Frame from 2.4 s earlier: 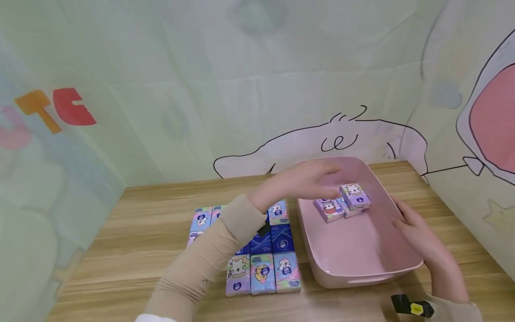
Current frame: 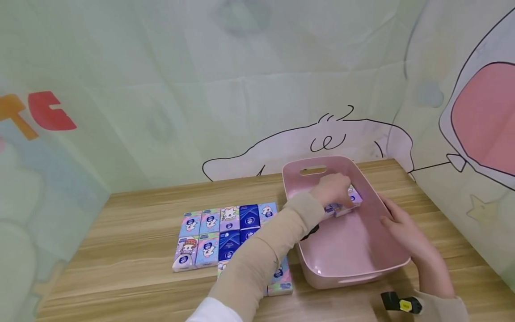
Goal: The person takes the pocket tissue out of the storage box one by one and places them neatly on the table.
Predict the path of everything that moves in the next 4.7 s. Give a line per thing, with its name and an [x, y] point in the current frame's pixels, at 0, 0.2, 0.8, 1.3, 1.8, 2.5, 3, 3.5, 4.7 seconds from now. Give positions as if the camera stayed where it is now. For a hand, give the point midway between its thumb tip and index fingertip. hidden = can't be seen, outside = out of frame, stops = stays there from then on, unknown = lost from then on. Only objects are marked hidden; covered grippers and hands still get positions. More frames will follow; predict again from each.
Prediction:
purple tissue pack with white cartoon animal: [351, 195] [355, 190] [361, 182] [336, 190] [283, 217] [231, 253] [206, 270] [201, 281] [204, 281]
left hand: [338, 199] [343, 194] [348, 187] [326, 189] [277, 213] [225, 251] [201, 266] [194, 276] [196, 276]

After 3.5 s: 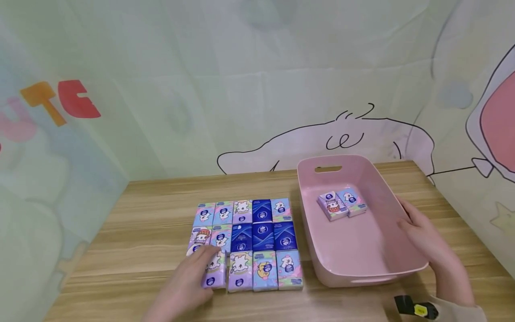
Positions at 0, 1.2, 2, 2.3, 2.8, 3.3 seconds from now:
left hand: [207, 265] [209, 266] [229, 246] [248, 228] [293, 197] [333, 174]

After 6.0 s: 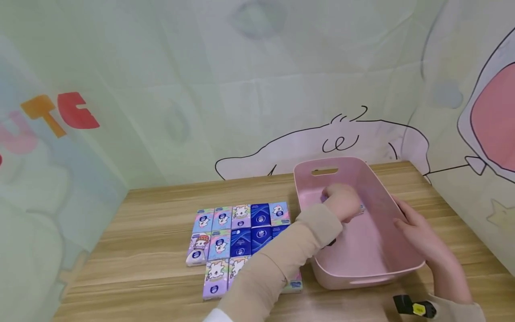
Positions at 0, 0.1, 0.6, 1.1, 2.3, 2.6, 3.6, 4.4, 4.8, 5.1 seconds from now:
purple tissue pack with red-hatted character: hidden hidden [361, 191] [341, 197] [232, 254] [209, 260] [191, 278] stops
left hand: [333, 210] [332, 205] [342, 194] [327, 197] [229, 250] [209, 257] [185, 275] [186, 275] [200, 266] [226, 239]

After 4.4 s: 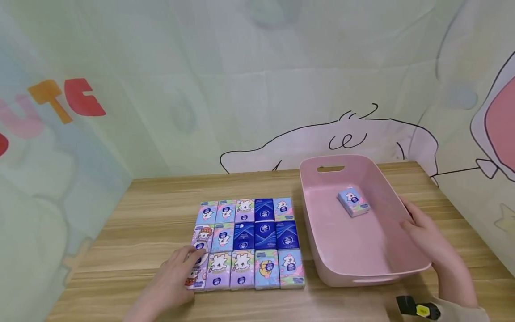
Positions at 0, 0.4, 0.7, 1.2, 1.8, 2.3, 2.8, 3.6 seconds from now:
light blue tissue pack: [353, 201] [353, 201] [353, 201] [353, 201] [353, 201] [353, 201] [360, 206] [369, 179]
left hand: [190, 268] [204, 259] [231, 234] [290, 189] [353, 162] [352, 201] [350, 204] [351, 182]

